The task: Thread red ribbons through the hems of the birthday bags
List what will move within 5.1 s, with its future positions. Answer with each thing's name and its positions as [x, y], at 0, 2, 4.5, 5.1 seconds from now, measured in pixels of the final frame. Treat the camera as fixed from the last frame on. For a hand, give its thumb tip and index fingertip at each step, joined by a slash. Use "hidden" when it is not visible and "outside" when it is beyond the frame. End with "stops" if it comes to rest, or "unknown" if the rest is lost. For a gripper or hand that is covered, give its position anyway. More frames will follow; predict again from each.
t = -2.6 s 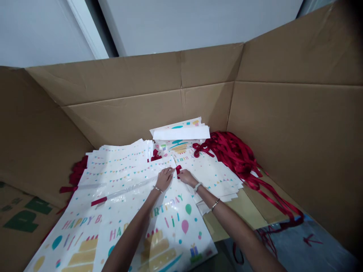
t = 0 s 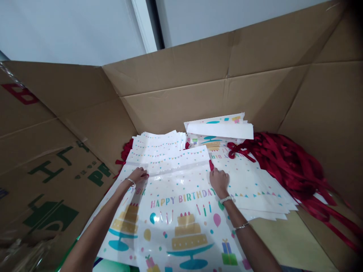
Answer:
white birthday cake bag: [184, 213] [183, 212] [198, 218] [198, 217]
red ribbon: [178, 168] [178, 168] [184, 172] [183, 172]
right hand: [213, 171]/[214, 173] [213, 171]/[214, 172] [221, 171]/[222, 173] [221, 171]/[222, 173]

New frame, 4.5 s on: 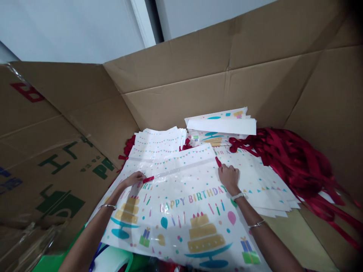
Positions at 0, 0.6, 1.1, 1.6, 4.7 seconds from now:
white birthday cake bag: [197, 212] [197, 211] [196, 211] [193, 209] [150, 170]
red ribbon: [183, 168] [183, 167] [184, 167] [181, 168] [157, 144]

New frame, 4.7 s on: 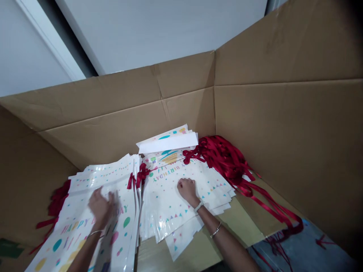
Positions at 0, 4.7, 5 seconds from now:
white birthday cake bag: [94, 223] [77, 248] [77, 248]
left hand: [112, 190]/[106, 185] [145, 195]/[145, 193] [150, 190]/[147, 195]

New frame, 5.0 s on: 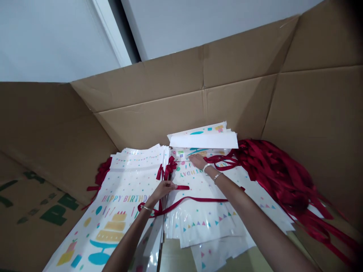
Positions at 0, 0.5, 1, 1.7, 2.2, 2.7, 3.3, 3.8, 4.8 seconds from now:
red ribbon: [171, 206] [171, 207] [171, 208] [171, 209] [171, 208] [171, 208] [171, 209] [171, 209] [131, 190]
thin metal threading rod: [200, 153] [210, 153] [209, 234] [212, 229] [212, 228] [211, 228] [211, 226] [210, 222] [132, 147]
left hand: [178, 187]/[174, 191] [172, 183]/[172, 186] [171, 183]/[171, 185] [167, 183]/[168, 185] [166, 183]/[168, 184] [169, 183]/[169, 190] [168, 184]/[170, 184] [171, 184]/[169, 188] [128, 141]/[136, 140]
right hand: [193, 160]/[190, 160] [203, 158]/[199, 158] [188, 198]/[189, 200] [188, 202]/[187, 205] [189, 202]/[188, 205] [187, 204]/[187, 208] [188, 204]/[186, 209] [188, 203]/[186, 205] [160, 181]/[161, 186]

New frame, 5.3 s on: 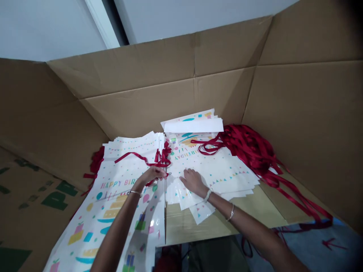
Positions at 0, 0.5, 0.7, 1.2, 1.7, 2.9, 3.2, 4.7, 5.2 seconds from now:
red ribbon: [147, 162] [143, 183] [144, 185] [145, 188] [145, 190] stops
thin metal threading rod: [130, 190] [135, 201] [136, 202] [138, 204] [139, 205] [141, 207] [140, 207] [140, 208] [136, 211]
left hand: [167, 178]/[164, 176] [173, 182]/[170, 180] [173, 182]/[172, 180] [177, 184]/[175, 184] [177, 183]/[176, 183] [179, 182]/[178, 183] [179, 182]/[178, 183] [180, 182]/[179, 183] [179, 184]/[177, 186]

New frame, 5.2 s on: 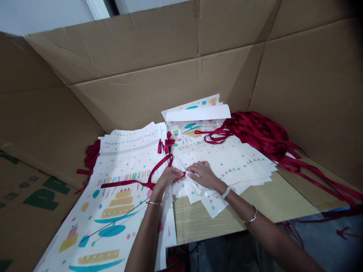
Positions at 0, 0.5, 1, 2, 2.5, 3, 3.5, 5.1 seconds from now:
red ribbon: [149, 184] [148, 184] [149, 182] [151, 176] [152, 176] [156, 171] [159, 168] [165, 169]
thin metal threading rod: [138, 206] [131, 208] [131, 214] [138, 194] [140, 197] [143, 199] [146, 194] hidden
left hand: [187, 174]/[184, 177] [185, 177]/[181, 180] [182, 176]/[175, 180] [179, 178]/[173, 181] [183, 178]/[178, 181] [178, 177]/[173, 182] [174, 179]/[168, 186] [169, 181]/[163, 187]
right hand: [188, 173]/[186, 172] [187, 181]/[183, 173] [189, 181]/[184, 172] [188, 184]/[184, 171] [188, 183]/[184, 171] [188, 182]/[184, 171] stops

